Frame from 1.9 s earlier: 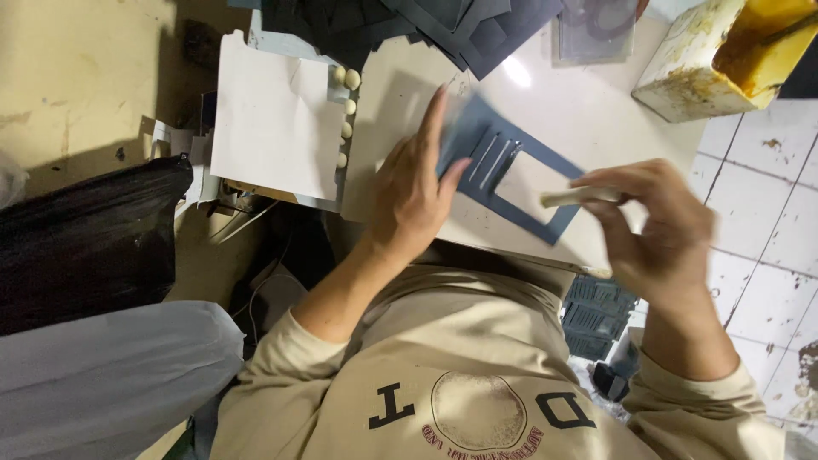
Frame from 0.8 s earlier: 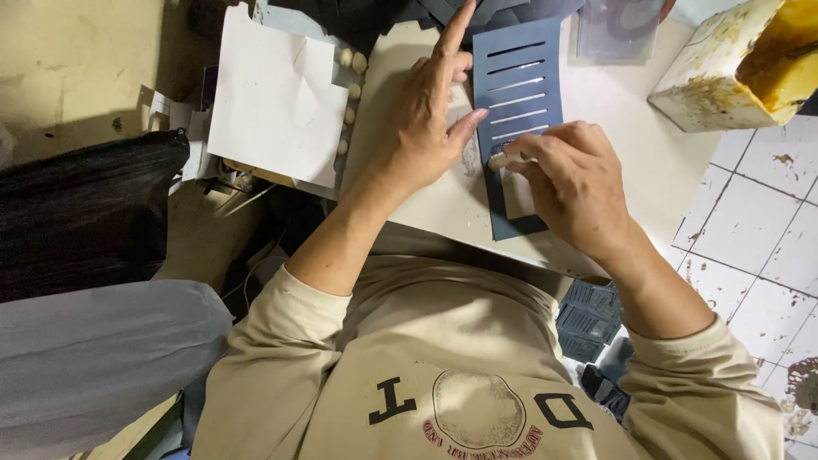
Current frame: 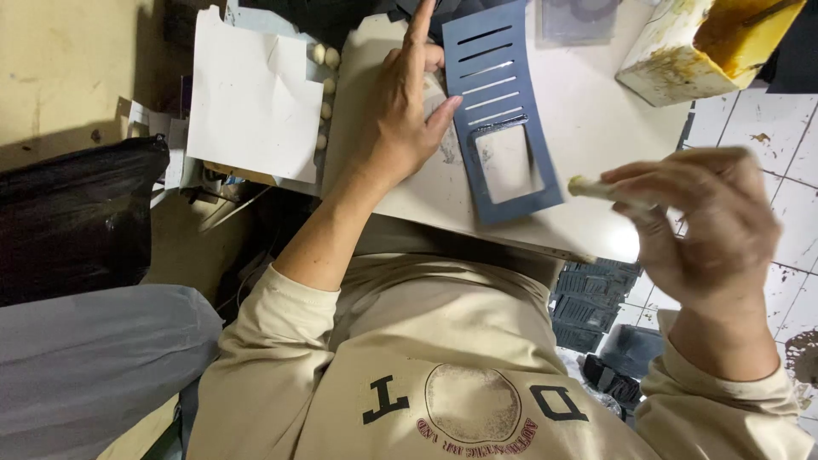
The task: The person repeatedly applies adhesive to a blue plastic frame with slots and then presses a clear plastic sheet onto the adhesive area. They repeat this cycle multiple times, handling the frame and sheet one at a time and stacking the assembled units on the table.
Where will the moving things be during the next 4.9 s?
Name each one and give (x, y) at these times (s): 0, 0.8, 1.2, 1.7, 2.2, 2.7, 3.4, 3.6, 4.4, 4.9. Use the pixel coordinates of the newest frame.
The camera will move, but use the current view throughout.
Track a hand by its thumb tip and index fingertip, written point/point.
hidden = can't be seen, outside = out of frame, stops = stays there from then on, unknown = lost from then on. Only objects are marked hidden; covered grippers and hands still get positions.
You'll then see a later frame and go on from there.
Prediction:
blue slotted frame with window: (496, 112) (493, 110) (503, 105) (544, 167) (531, 149) (531, 149) (531, 149) (531, 149) (643, 247) (516, 180)
white glue applicator stick: (611, 192) (499, 192) (690, 139) (763, 21) (782, 48) (477, 115) (469, 150) (466, 177) (757, 21) (786, 42)
left hand: (452, 93)/(421, 10) (454, 94)/(420, 10) (462, 92)/(454, 9) (587, 114)/(616, 106) (435, 142)/(440, 95) (430, 151)/(433, 112) (431, 149)/(434, 117) (432, 149)/(434, 115) (582, 259)/(667, 230) (519, 106)/(543, 58)
right hand: (614, 198)/(625, 195) (488, 192)/(491, 180) (712, 142)/(717, 140) (773, 13)/outside (803, 40)/outside (485, 111)/(486, 101) (464, 143)/(462, 130) (459, 174)/(455, 162) (768, 13)/outside (816, 27)/outside

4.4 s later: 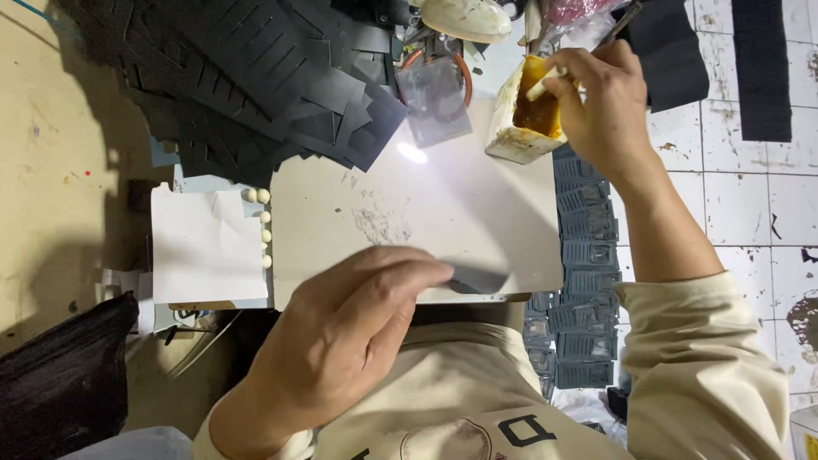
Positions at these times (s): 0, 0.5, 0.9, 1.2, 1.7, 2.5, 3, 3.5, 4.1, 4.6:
blue slotted frame with window: (468, 276) (414, 242) (413, 237) (409, 234) (409, 234) (409, 234) (422, 219) (420, 214) (394, 208) (401, 203)
white glue applicator stick: (546, 83) (567, 94) (467, 177) (399, 159) (401, 168) (502, 203) (505, 123) (502, 138) (496, 148) (497, 155)
clear plastic sheet: (436, 102) (436, 102) (436, 102) (436, 102) (436, 102) (436, 102) (436, 102) (436, 102) (436, 102) (455, 87)
left hand: (419, 299)/(442, 267) (394, 189)/(393, 155) (413, 259)/(353, 203) (411, 261)/(355, 205) (408, 258)/(357, 211) (414, 263)/(360, 216) (392, 307)/(388, 306) (408, 283)/(364, 256) (396, 149)/(399, 131) (447, 88)/(431, 54)
right hand: (550, 77)/(548, 62) (578, 80)/(578, 65) (461, 178)/(464, 166) (390, 157)/(383, 147) (392, 165)/(385, 155) (500, 209)/(502, 197) (511, 161)/(499, 137) (501, 176)/(493, 146) (490, 186)/(490, 158) (487, 192)/(498, 159)

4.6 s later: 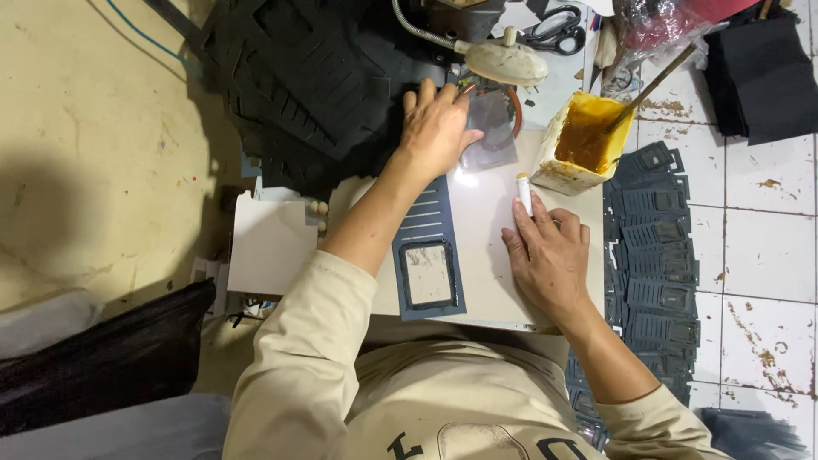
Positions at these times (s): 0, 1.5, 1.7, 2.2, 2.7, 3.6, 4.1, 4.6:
clear plastic sheet: (487, 130) (423, 301) (425, 290) (420, 261) (418, 259) (419, 262) (418, 264) (408, 259)
left hand: (477, 132)/(465, 102) (393, 303)/(397, 305) (388, 275)/(395, 275) (392, 251)/(385, 266) (393, 251)/(387, 268) (395, 256)/(386, 271) (397, 259)/(388, 273) (387, 262)/(387, 241)
right hand: (504, 231)/(517, 201) (444, 298)/(445, 310) (442, 268)/(444, 278) (437, 242)/(446, 252) (438, 243)/(447, 255) (439, 247)/(449, 257) (438, 248)/(448, 258) (394, 230)/(420, 200)

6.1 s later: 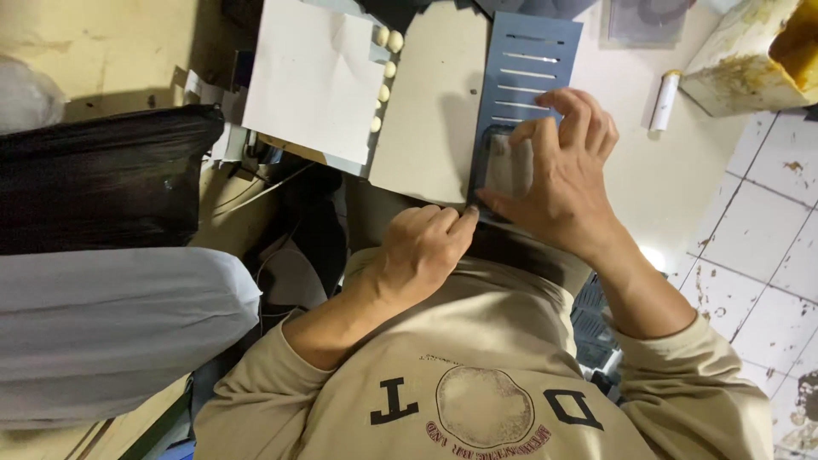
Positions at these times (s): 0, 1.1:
blue slotted frame with window: (523, 119) (578, 155)
clear plastic sheet: (510, 169) (588, 196)
left hand: (465, 222)/(473, 206) (555, 230)/(577, 211)
right hand: (488, 184)/(515, 137) (617, 227)/(622, 119)

